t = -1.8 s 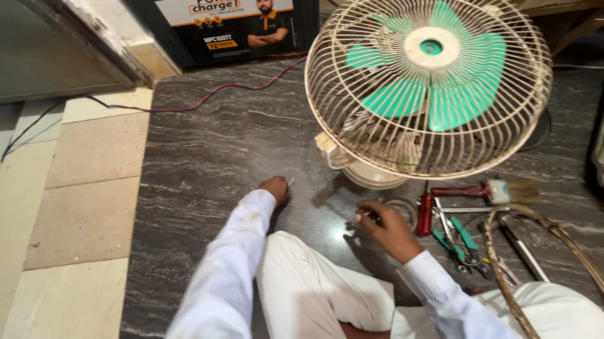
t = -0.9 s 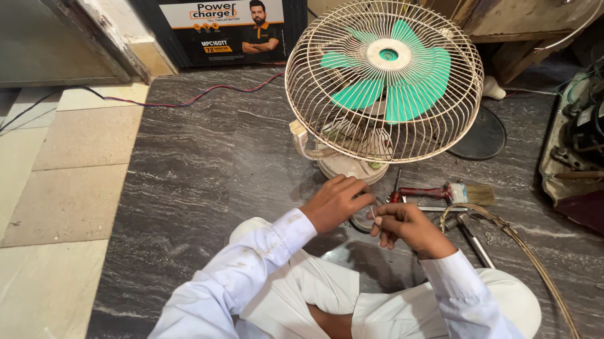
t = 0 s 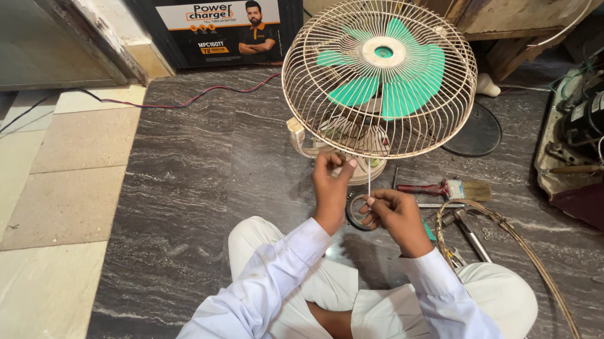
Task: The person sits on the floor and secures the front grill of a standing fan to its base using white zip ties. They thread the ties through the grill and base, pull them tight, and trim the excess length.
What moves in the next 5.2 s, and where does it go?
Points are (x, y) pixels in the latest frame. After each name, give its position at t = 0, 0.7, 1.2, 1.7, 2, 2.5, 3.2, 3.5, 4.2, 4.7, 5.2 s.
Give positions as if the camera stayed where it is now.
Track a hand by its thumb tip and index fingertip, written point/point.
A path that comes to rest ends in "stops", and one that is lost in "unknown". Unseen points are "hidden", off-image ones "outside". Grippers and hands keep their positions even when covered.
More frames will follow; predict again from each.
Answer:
white zip tie: (369, 179) (365, 184) hidden hidden hidden hidden (350, 177) (351, 175) (350, 175) (353, 170) (347, 174)
left hand: (355, 159)/(343, 159) (369, 163)/(367, 147) (354, 159)/(357, 145) (350, 160)/(352, 148) (349, 154)/(347, 147) (351, 154)/(348, 147) (348, 150)/(348, 148) (348, 149)/(347, 148) (358, 152)/(349, 147) (357, 151)/(349, 145) (353, 147)/(346, 147)
right hand: (371, 200)/(364, 199) (362, 190)/(356, 186) (353, 182)/(347, 181) (347, 180)/(340, 179) (346, 177)/(339, 174) (347, 177)/(339, 174) (353, 183)/(346, 177) (353, 181)/(346, 176) (348, 183)/(351, 174) (351, 175)/(349, 173) (348, 177)/(342, 176)

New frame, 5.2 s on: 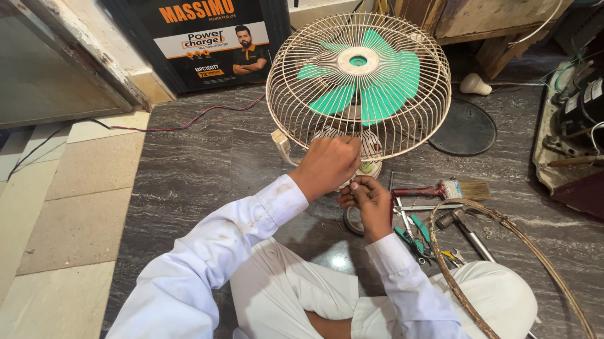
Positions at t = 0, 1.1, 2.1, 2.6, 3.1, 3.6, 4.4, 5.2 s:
white zip tie: (353, 181) (350, 182) (351, 172) (361, 165) (362, 162) (361, 163) (362, 164) (362, 158)
left hand: (356, 153)/(349, 154) (355, 162)/(353, 158) stops
right hand: (354, 184)/(349, 183) (352, 187)/(347, 185) (357, 178)/(354, 170) (361, 170)/(360, 166) (362, 168)/(361, 165) (360, 170)/(360, 167) (362, 164)/(364, 162) (365, 159)/(364, 154)

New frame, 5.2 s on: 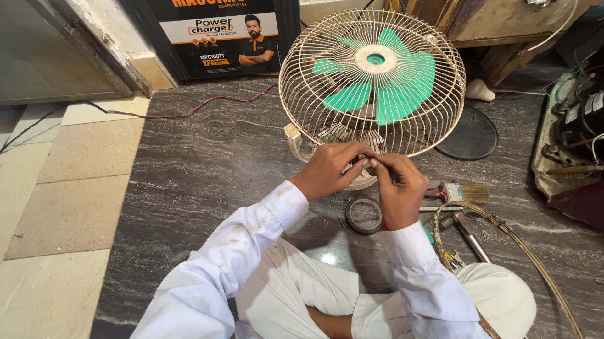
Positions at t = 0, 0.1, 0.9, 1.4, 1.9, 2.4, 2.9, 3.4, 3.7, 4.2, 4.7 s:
white zip tie: (372, 160) (373, 161) (377, 159) (379, 170) (377, 165) (374, 166) (367, 165) stops
right hand: (375, 161)/(374, 156) (377, 160)/(377, 156) (378, 166)/(381, 164) (388, 176)/(390, 178) (388, 162)/(388, 165) (387, 172)/(385, 172) (379, 181)/(381, 172) (378, 170)/(376, 164) (385, 165)/(379, 166) (385, 169)/(381, 171) (382, 170)/(379, 173)

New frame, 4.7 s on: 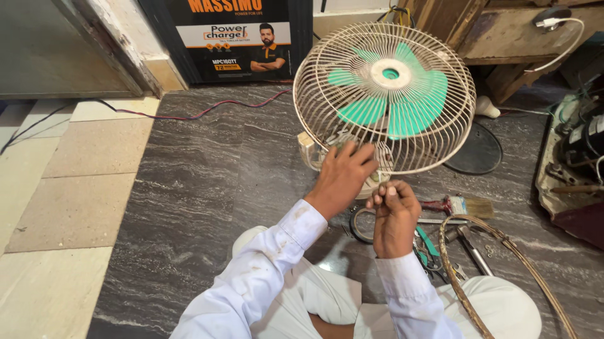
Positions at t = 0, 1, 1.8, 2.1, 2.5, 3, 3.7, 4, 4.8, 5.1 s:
white zip tie: (380, 177) (369, 196) stops
thin pale strip: hidden hidden hidden hidden hidden hidden hidden (318, 217) (393, 243) (451, 203)
left hand: (367, 172)/(371, 169) (365, 174)/(375, 162) (237, 266)/(225, 247) (241, 294)/(233, 266) (250, 285)/(228, 261) (245, 269)/(224, 242) (319, 237)/(308, 215) (318, 238)/(321, 230) (381, 264)/(382, 257) (318, 211)/(319, 202)
right hand: (390, 185)/(387, 187) (407, 190)/(411, 178) (362, 238)/(363, 232) (346, 253)/(346, 244) (333, 264)/(330, 234) (334, 263)/(332, 229) (463, 255)/(466, 224) (412, 252)/(407, 224) (387, 248)/(382, 245) (459, 201)/(449, 199)

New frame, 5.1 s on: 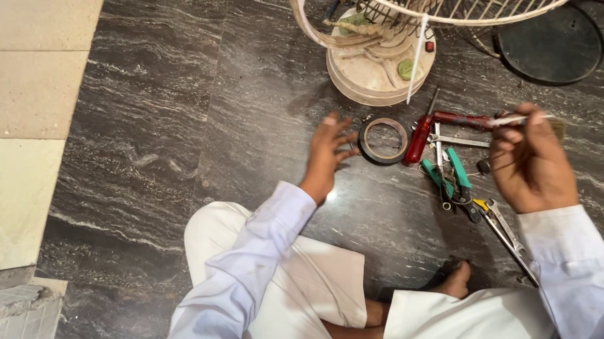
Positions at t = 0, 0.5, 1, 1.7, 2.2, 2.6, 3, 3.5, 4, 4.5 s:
green-handled wire cutter: (449, 177) (444, 172) (478, 140) hidden hidden hidden hidden hidden hidden hidden
left hand: (333, 120)/(335, 111) (340, 169)/(350, 156) (315, 110)/(301, 97) (231, 276)/(202, 260) (237, 261)/(209, 244) outside outside outside outside outside
right hand: (536, 114)/(519, 112) (431, 202)/(450, 180) (490, 154)/(507, 146) (397, 175)/(393, 141) (320, 183)/(320, 166) outside outside outside outside outside

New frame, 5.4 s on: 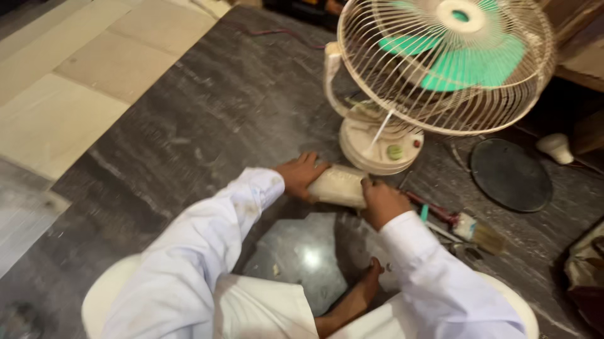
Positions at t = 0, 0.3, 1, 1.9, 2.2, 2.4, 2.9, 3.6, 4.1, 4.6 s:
clear plastic box of zip ties: (338, 186) (330, 176) (311, 169) (296, 183) (300, 184) (300, 183) (300, 183) (291, 188) (299, 181) (305, 179)
left hand: (313, 196)/(326, 163) (303, 187)/(310, 170) (287, 184)/(292, 172) (306, 204)/(295, 167) (308, 203)/(295, 168) (306, 205)/(294, 167) (303, 206)/(294, 168) (280, 161)/(277, 156) (302, 192)/(306, 181) (306, 185)/(305, 180)
right hand: (363, 215)/(366, 183) (342, 193)/(340, 176) (343, 190)/(334, 174) (324, 199)/(326, 192) (325, 192)/(328, 187) (323, 195)/(327, 190) (319, 197)/(313, 178) (328, 191)/(322, 185) (327, 192)/(328, 187) (333, 187)/(330, 181)

